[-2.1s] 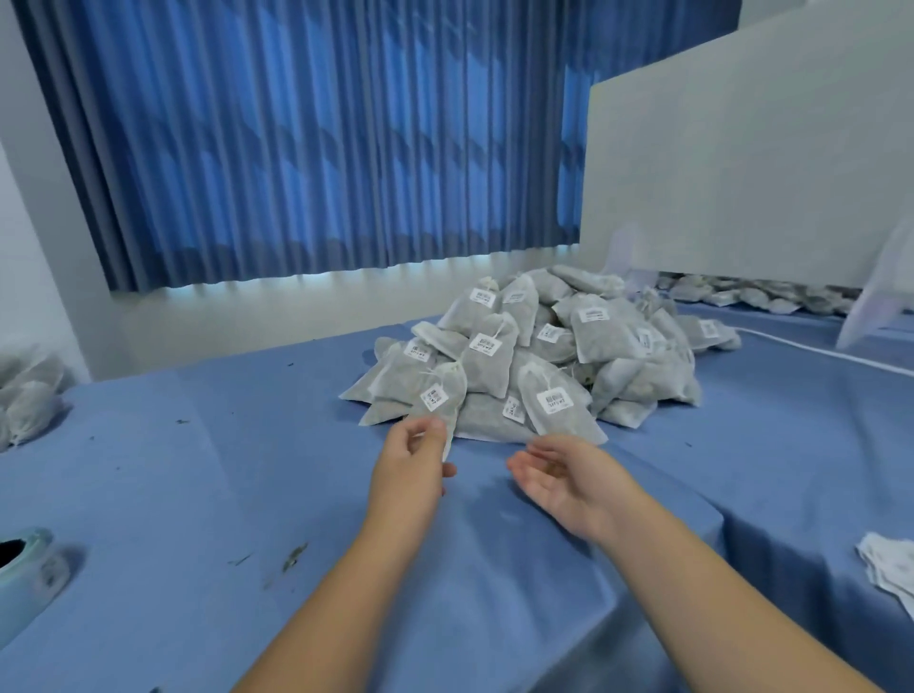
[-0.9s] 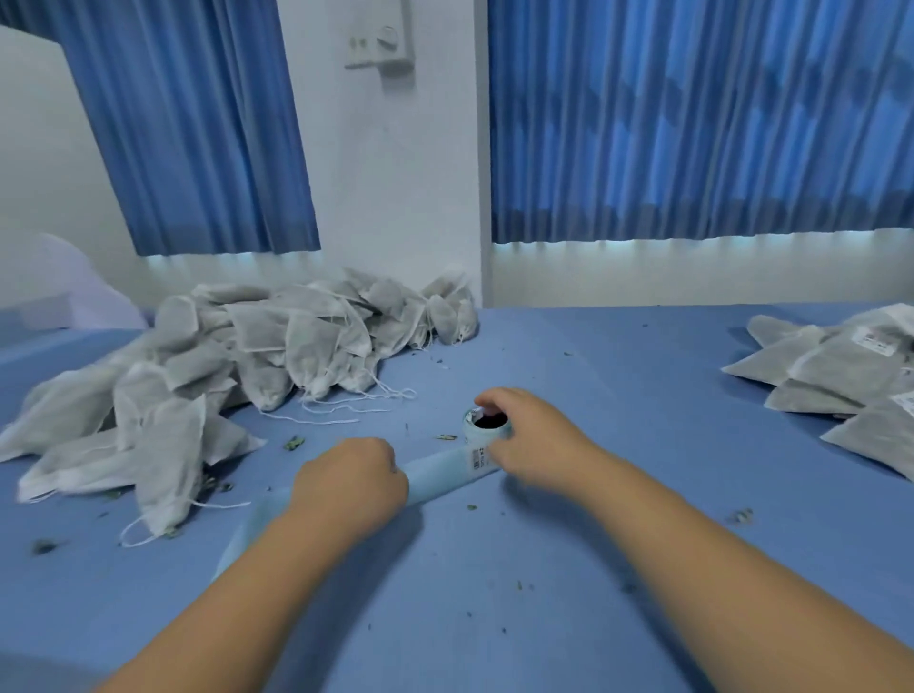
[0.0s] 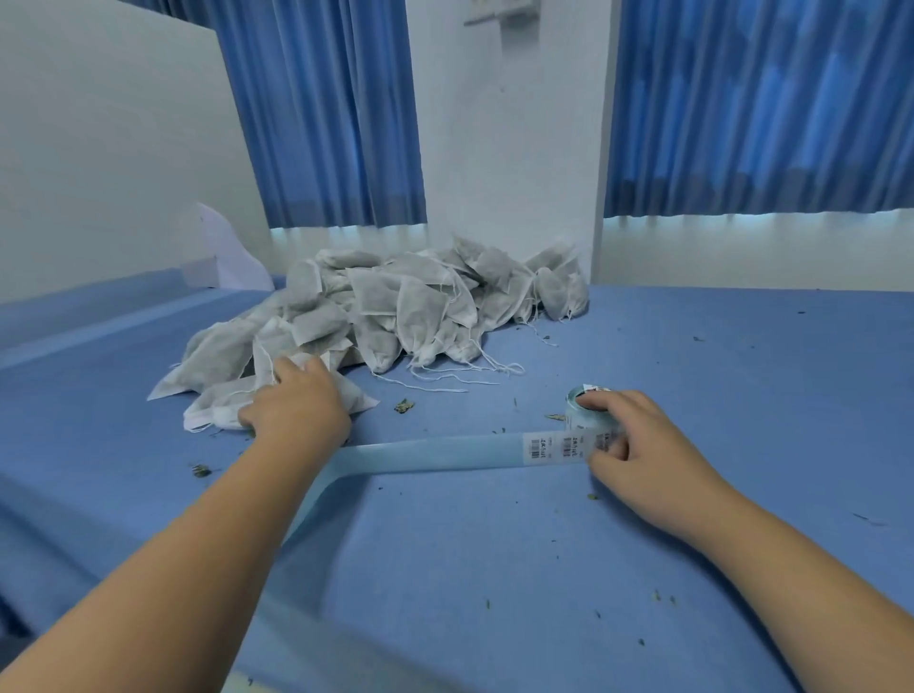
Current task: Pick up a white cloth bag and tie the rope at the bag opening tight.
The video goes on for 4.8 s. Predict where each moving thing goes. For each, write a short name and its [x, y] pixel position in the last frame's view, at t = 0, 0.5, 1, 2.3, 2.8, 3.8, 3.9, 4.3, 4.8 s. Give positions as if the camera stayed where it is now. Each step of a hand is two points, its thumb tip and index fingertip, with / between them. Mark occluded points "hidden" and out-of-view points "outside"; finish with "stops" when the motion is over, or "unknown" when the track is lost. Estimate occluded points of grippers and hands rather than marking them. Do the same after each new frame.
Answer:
roll of barcode labels on blue backing: [588, 413] [593, 413] hidden [622, 414] stops
white drawstring cloth bag: [286, 360] [413, 291] [722, 316] [732, 409] [862, 424] [863, 480] [851, 473] [876, 506] [865, 520]
left hand: [325, 420]/[307, 379] [414, 325]/[401, 276] [709, 325]/[661, 285] [867, 400]/[830, 444] [866, 427]/[851, 436] [887, 425]/[908, 452] [870, 409]/[878, 436] [825, 397]/[831, 411] [867, 423]/[865, 442]
right hand: [594, 453]/[572, 406] [594, 442]/[577, 395] [731, 366]/[698, 358] [842, 446]/[865, 464] [908, 399]/[906, 419] [873, 406]/[883, 433] [856, 413]/[860, 443] [873, 406]/[867, 408] [855, 423]/[855, 440]

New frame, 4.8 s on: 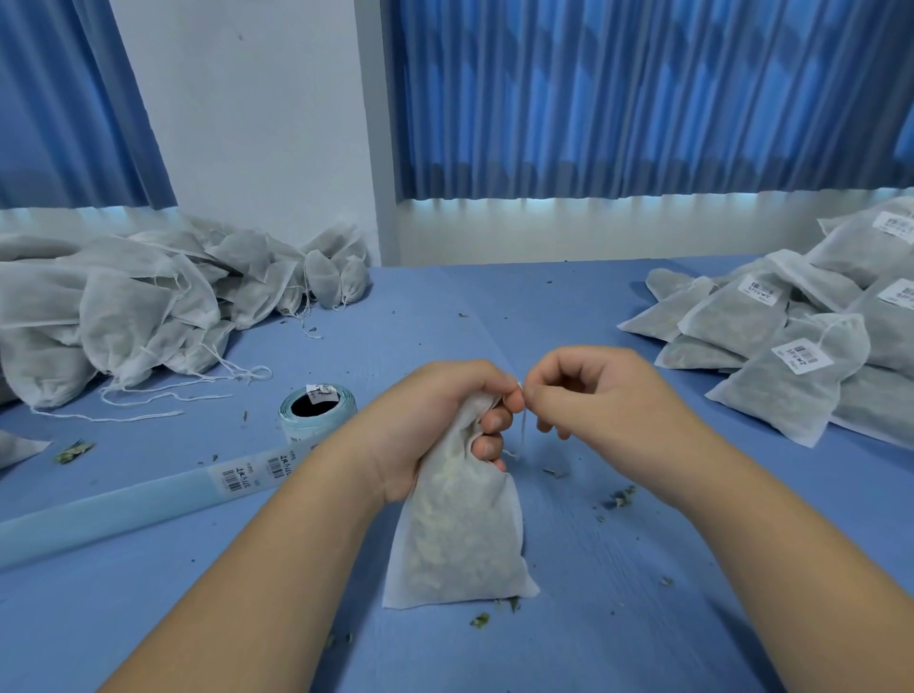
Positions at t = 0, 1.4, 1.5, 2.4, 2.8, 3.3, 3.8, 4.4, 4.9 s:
left hand: [521, 392]/[516, 413] [516, 391]/[505, 407] [511, 392]/[502, 406] [506, 390]/[513, 408] [517, 394]/[512, 413] [514, 387]/[513, 410] [515, 381]/[520, 400] [519, 388]/[524, 407] [509, 365]/[516, 380]
right hand: [520, 392]/[519, 410] [518, 394]/[509, 391] [524, 398]/[513, 396] [522, 408]/[517, 387] [517, 399]/[529, 387] [519, 400]/[523, 403] [521, 387]/[516, 407] [519, 401]/[530, 410] [571, 367]/[582, 381]

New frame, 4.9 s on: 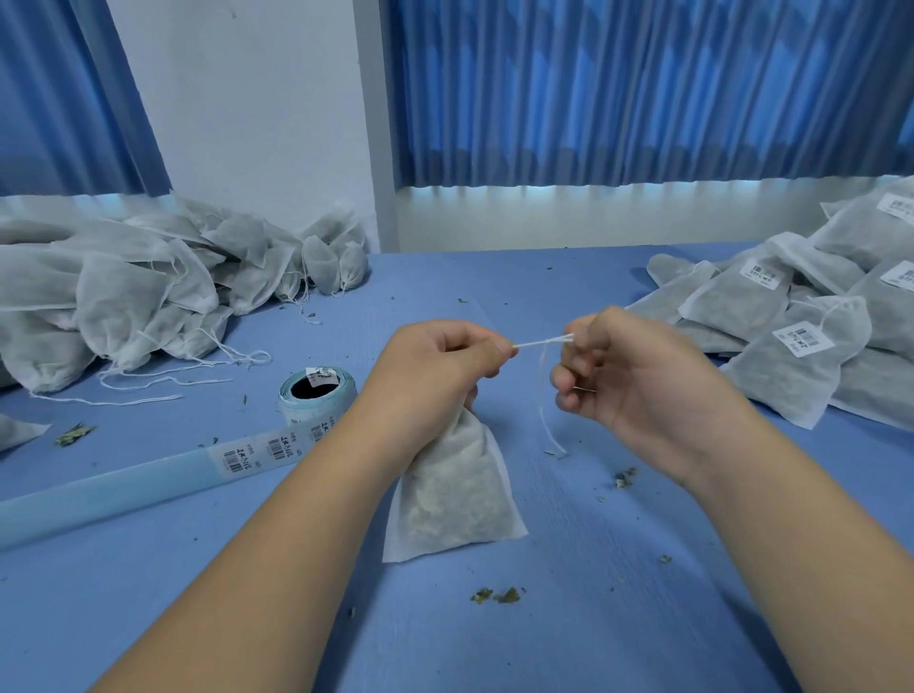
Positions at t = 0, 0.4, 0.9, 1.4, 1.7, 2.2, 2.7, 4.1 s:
white drawstring cloth bag: [454, 486] [463, 491] [464, 492] [469, 496] [479, 494] [456, 475] [464, 469] [500, 429]
left hand: [510, 345]/[516, 361] [549, 360]/[546, 370] [529, 359]/[527, 372] [533, 350]/[530, 371] [541, 342]/[539, 362] [506, 331]/[505, 350] [557, 369]/[545, 366] [507, 374]/[525, 394]
right hand: [572, 346]/[583, 359] [554, 365]/[557, 378] [532, 357]/[530, 372] [532, 360]/[544, 368] [555, 332]/[566, 341] [565, 329]/[575, 357] [618, 298]/[657, 316] [518, 396]/[495, 399]

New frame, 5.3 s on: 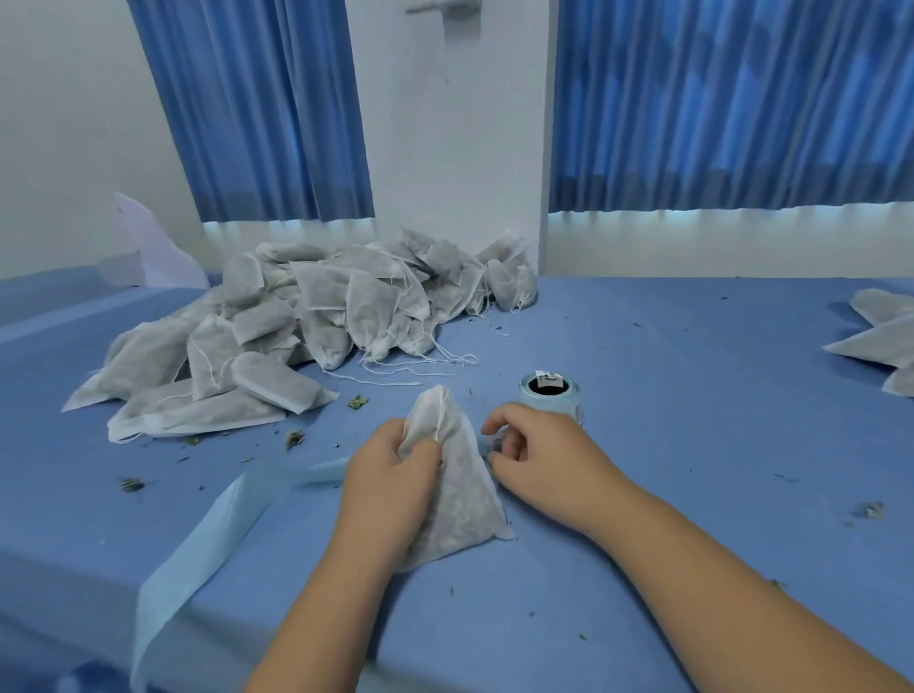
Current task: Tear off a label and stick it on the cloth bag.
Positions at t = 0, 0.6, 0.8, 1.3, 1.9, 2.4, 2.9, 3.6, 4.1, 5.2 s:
white drawstring cloth bag: [453, 483] [462, 489] [463, 488] [457, 487] [455, 488] [464, 479] [662, 438] [734, 465] [725, 449] [682, 432]
white barcode label: hidden hidden hidden [513, 449] [534, 448] [598, 446] [781, 345] [762, 347] [766, 355] [699, 378]
left hand: [423, 444]/[427, 455] [436, 449]/[440, 460] [435, 452]/[430, 467] [424, 447]/[419, 464] [423, 448]/[423, 464] [442, 446]/[461, 444] [664, 403]/[664, 402] [736, 428]/[730, 433] [722, 406]/[743, 408] [668, 374]/[689, 381]
right hand: [494, 454]/[481, 442] [496, 450]/[507, 452] [514, 446]/[501, 442] [525, 452]/[520, 434] [534, 457]/[519, 439] [604, 457]/[568, 420] [779, 378]/[735, 355] [751, 368]/[731, 352] [763, 374]/[745, 357] [744, 425]/[675, 388]

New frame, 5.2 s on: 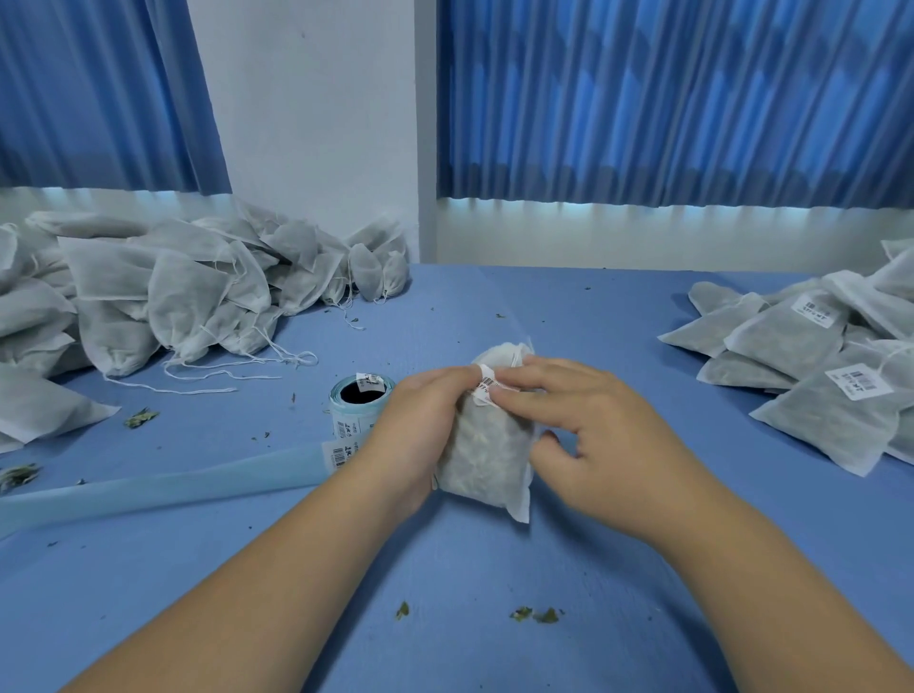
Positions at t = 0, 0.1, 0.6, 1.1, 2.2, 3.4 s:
white drawstring cloth bag: [488, 440] [488, 437] [518, 443] [506, 445] [237, 342] [886, 238]
white barcode label: [486, 384] [491, 384] [513, 404] [505, 394] [218, 297] outside
left hand: [482, 375]/[505, 382] [479, 374]/[506, 380] [514, 361]/[511, 395] [503, 346]/[495, 396] [234, 383]/[262, 387] [711, 355]/[721, 336]
right hand: [542, 432]/[480, 392] [520, 415]/[485, 401] [513, 400]/[529, 407] [509, 387]/[496, 407] [252, 383]/[269, 350] [883, 275]/[881, 274]

